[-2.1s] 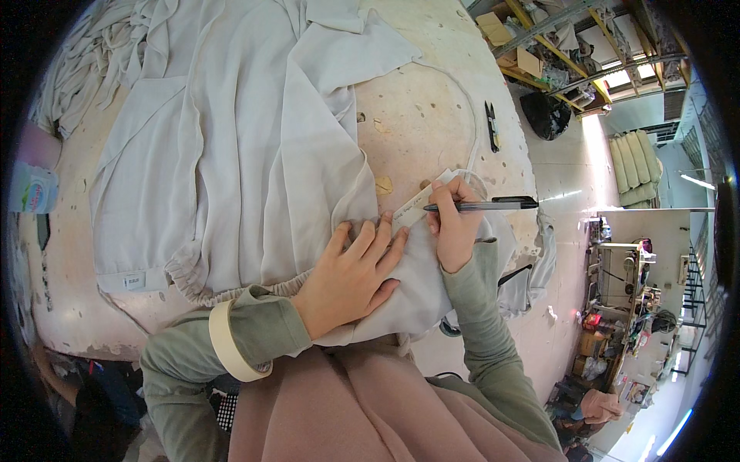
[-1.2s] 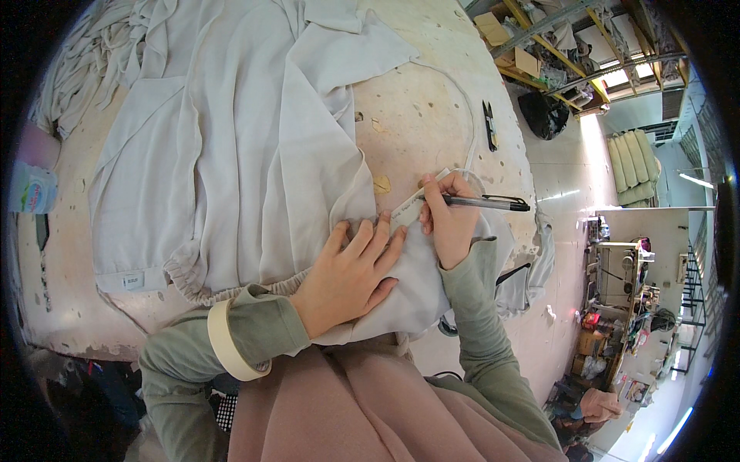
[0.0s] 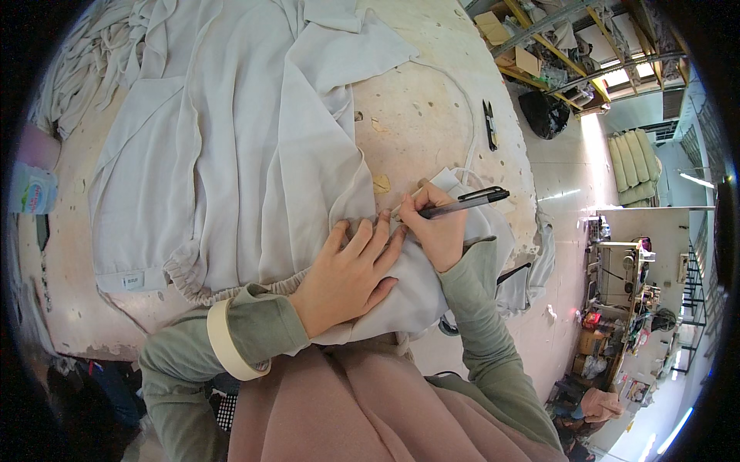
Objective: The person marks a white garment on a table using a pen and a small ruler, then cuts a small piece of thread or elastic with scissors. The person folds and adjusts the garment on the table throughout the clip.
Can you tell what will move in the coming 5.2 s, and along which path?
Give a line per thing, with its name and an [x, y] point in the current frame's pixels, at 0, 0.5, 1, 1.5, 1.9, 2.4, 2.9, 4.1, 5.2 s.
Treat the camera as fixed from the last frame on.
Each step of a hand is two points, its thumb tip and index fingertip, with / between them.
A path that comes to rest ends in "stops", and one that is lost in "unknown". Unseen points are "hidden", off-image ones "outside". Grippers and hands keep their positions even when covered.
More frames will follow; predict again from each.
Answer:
right hand: [401, 199]/[413, 212] [403, 196]/[416, 210] [400, 198]/[413, 211] [399, 201]/[412, 213] [401, 198]/[415, 210] [406, 197]/[418, 209] [406, 196]/[419, 208] [412, 191]/[423, 205] [415, 190]/[424, 203]

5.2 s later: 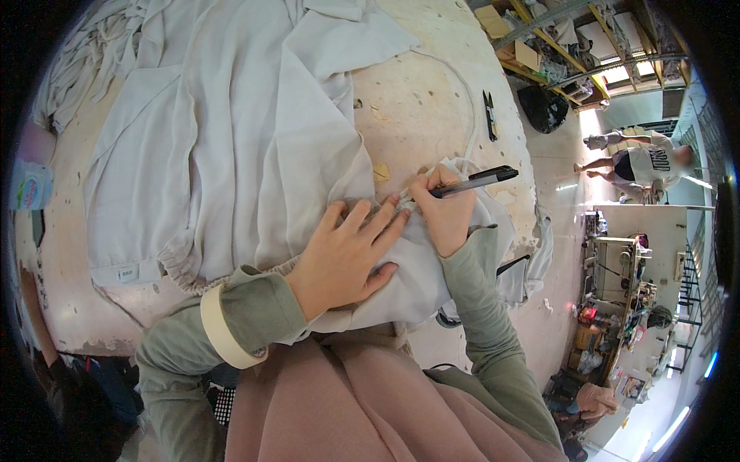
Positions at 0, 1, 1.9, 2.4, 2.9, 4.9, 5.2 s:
black ballpoint pen: [466, 186] [470, 184] [455, 202] [461, 196] [457, 194] [463, 196] [462, 189]
right hand: [414, 180]/[424, 192] [418, 177]/[427, 191] [399, 194]/[413, 208] [404, 190]/[416, 205] [400, 194]/[414, 206] [410, 191]/[420, 205] [411, 187]/[424, 203]

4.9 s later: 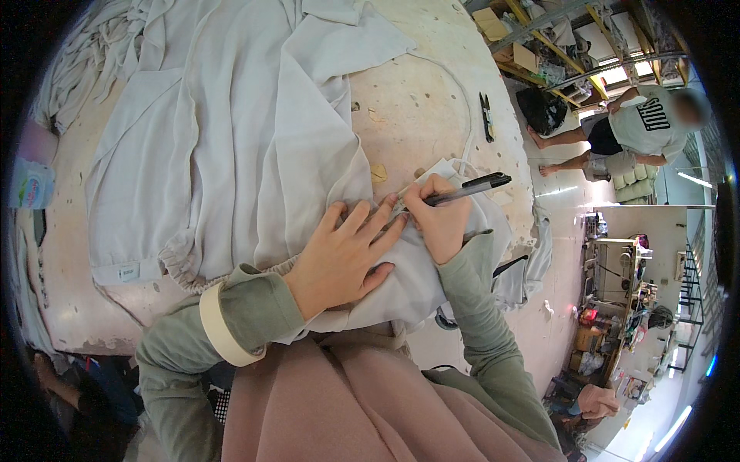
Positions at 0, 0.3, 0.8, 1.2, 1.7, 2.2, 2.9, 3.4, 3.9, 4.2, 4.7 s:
black ballpoint pen: [460, 193] [460, 185] [463, 185] [463, 185] [464, 186] [472, 183] [474, 183] [469, 179] stops
right hand: [408, 188]/[418, 202] [409, 185]/[421, 200] [411, 183]/[426, 200] [413, 183]/[424, 198] [416, 183]/[427, 197] [420, 176]/[429, 193] [419, 180]/[431, 193] [420, 177]/[432, 193] stops

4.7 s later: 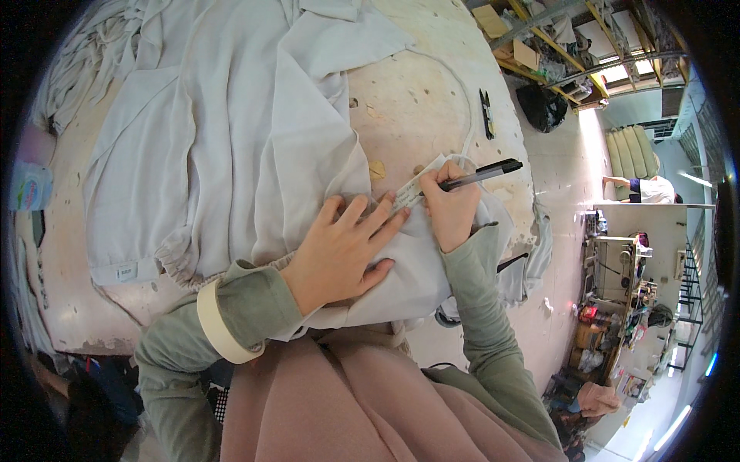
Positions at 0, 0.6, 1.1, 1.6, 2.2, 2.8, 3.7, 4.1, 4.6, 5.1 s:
black ballpoint pen: [473, 178] [494, 181] [512, 183] [499, 118] [500, 112] stops
white garment with elastic waistband: [264, 169] [244, 152] [254, 140] [247, 159] [245, 166] [236, 171] [243, 145] [260, 165] [180, 204] [244, 308]
left hand: [387, 263]/[405, 211] [427, 332]/[457, 306] [364, 319]/[386, 276] [117, 295]/[112, 282] [109, 257]/[88, 247] [270, 271]/[267, 236] [215, 248]/[233, 241] [311, 286]/[292, 225] unknown
right hand: [423, 174]/[433, 189] [380, 205]/[406, 213] [478, 148]/[482, 136] [497, 119]/[499, 97] [442, 191]/[445, 164] [356, 252]/[355, 232] [425, 124]/[426, 122] [324, 302]/[333, 266] [255, 113]/[227, 80] [539, 131]/[486, 105]

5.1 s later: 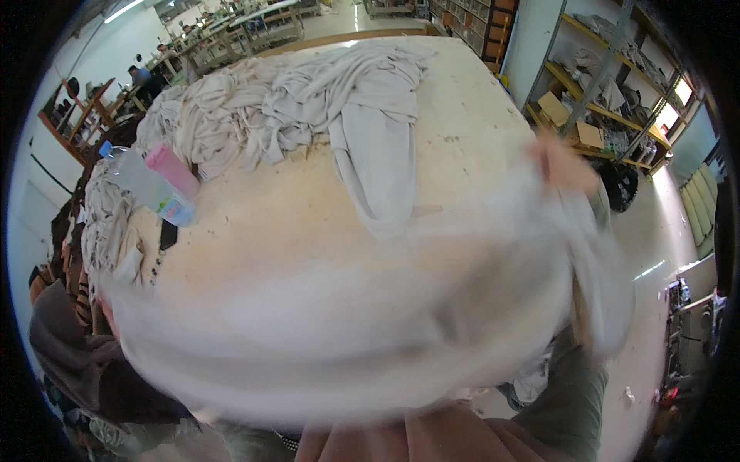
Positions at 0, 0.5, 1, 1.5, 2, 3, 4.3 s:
white garment with elastic waistband: [353, 323] [365, 239] [359, 243] [362, 247] [342, 267] [340, 228] [348, 254]
left hand: [115, 288]/[131, 275] [204, 261]/[211, 252] [180, 288]/[180, 280] [179, 288]/[177, 281] [195, 304]/[188, 288] [191, 212]/[185, 206] [201, 247]/[201, 240]
right hand: [533, 207]/[503, 200] [485, 207]/[485, 191] [536, 229]/[542, 216] [541, 209]/[544, 204] [558, 235]/[558, 237] [538, 136]/[538, 128] [414, 305]/[411, 298]

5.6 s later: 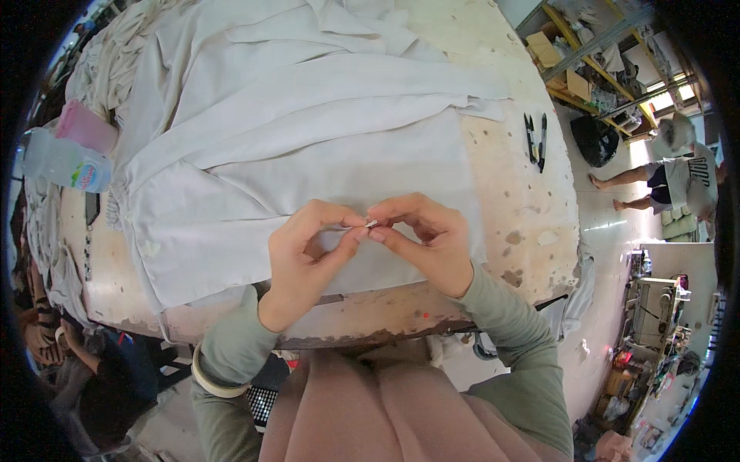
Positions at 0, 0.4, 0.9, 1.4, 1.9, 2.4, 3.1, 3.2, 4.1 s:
black thread snips: [531, 140] [531, 140] [520, 125] [458, 168] [395, 223] [393, 231] stops
left hand: [357, 233]/[354, 219] [355, 233]/[352, 221] [343, 218]/[347, 211] [351, 224]/[352, 216] [352, 233]/[351, 221] stops
right hand: [378, 238]/[374, 212] [386, 225]/[381, 210] [517, 132]/[524, 122] [459, 144]/[441, 134] [377, 232]/[374, 220] [373, 241]/[372, 229] [374, 241]/[375, 232] stops

